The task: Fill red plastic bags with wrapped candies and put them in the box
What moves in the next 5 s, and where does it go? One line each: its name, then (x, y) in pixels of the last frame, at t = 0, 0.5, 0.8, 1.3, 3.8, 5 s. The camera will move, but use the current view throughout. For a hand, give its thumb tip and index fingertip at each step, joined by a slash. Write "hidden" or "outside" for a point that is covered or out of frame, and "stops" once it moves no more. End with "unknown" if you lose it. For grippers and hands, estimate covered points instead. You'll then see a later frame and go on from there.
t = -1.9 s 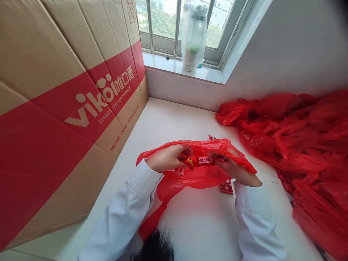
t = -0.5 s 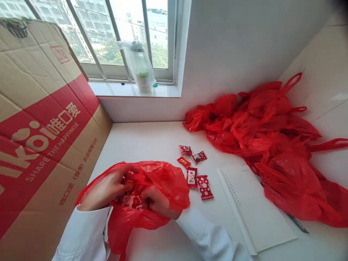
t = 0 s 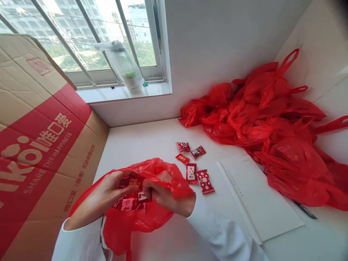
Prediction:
red plastic bag: (140, 199) (144, 206) (145, 193) (145, 193) hidden (145, 207)
red candy with yellow lettering: (133, 183) (129, 191) (116, 194) hidden hidden (170, 181)
dark red candy with narrow white label: (144, 196) (154, 196) (120, 247) (133, 188) hidden (179, 184)
red candy with wide white label: (191, 173) (191, 173) (191, 173) hidden hidden (145, 237)
left hand: (142, 184)/(146, 184) (133, 197)/(139, 188) (125, 196)/(131, 193) (118, 180)/(136, 173) unknown
right hand: (153, 191)/(154, 199) (164, 191)/(161, 196) (141, 231)/(131, 251) (152, 186)/(143, 201) (194, 171)/(197, 171) (158, 235)/(155, 238)

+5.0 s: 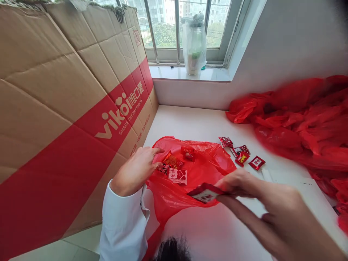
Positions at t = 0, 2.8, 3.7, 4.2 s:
red plastic bag: (185, 174) (203, 172) (206, 169) (209, 177)
red candy with wide white label: (206, 194) (222, 182) (216, 183) (219, 188)
right hand: (223, 197)/(221, 198) (268, 143)/(250, 130) (288, 155)/(277, 133) (323, 209)/(289, 176)

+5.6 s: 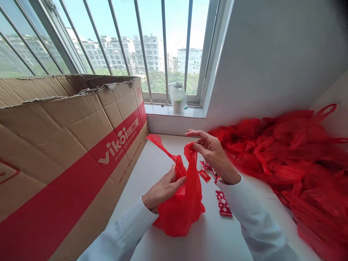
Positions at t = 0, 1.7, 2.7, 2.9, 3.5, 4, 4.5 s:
red plastic bag: (179, 203) (207, 208) (192, 201) (191, 201) (194, 196) (198, 199) (199, 210)
left hand: (189, 179)/(188, 178) (210, 176)/(212, 182) (190, 164)/(185, 180) (186, 163)/(196, 173) (199, 176)/(199, 174) (189, 186)/(199, 189) (196, 191)/(194, 169)
right hand: (194, 147)/(185, 138) (186, 163)/(176, 156) (199, 164)/(200, 171) (203, 161)/(204, 170) (199, 174)/(206, 180) (202, 179)/(209, 183) (204, 175)/(208, 182)

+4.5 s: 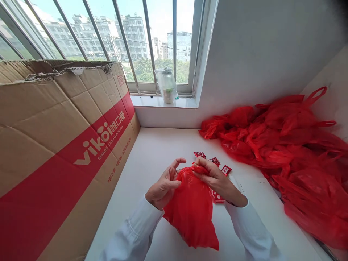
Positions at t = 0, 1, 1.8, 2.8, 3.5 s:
red plastic bag: (191, 207) (195, 193) (190, 192) (183, 191) (177, 186)
left hand: (187, 187)/(185, 164) (190, 174)/(193, 173) (161, 194)/(162, 201) (175, 195)/(177, 193) unknown
right hand: (195, 170)/(201, 175) (206, 167)/(205, 171) (204, 162)/(206, 164) (185, 184)/(187, 174) (187, 177)/(174, 179)

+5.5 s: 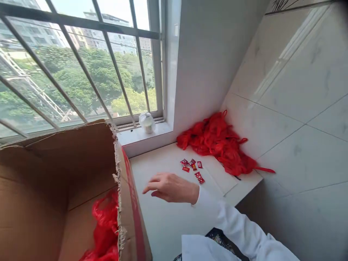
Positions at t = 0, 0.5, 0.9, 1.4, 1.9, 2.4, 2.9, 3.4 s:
red plastic bag: (185, 140) (185, 140) (184, 141) (179, 141) (177, 187) (177, 186) stops
right hand: (154, 196)/(146, 195) (215, 158)/(209, 154) (192, 137)/(187, 135) (186, 136)/(183, 136) (183, 187)/(180, 185) (186, 183)/(183, 181) (193, 178)/(187, 176) (191, 187)/(188, 182)

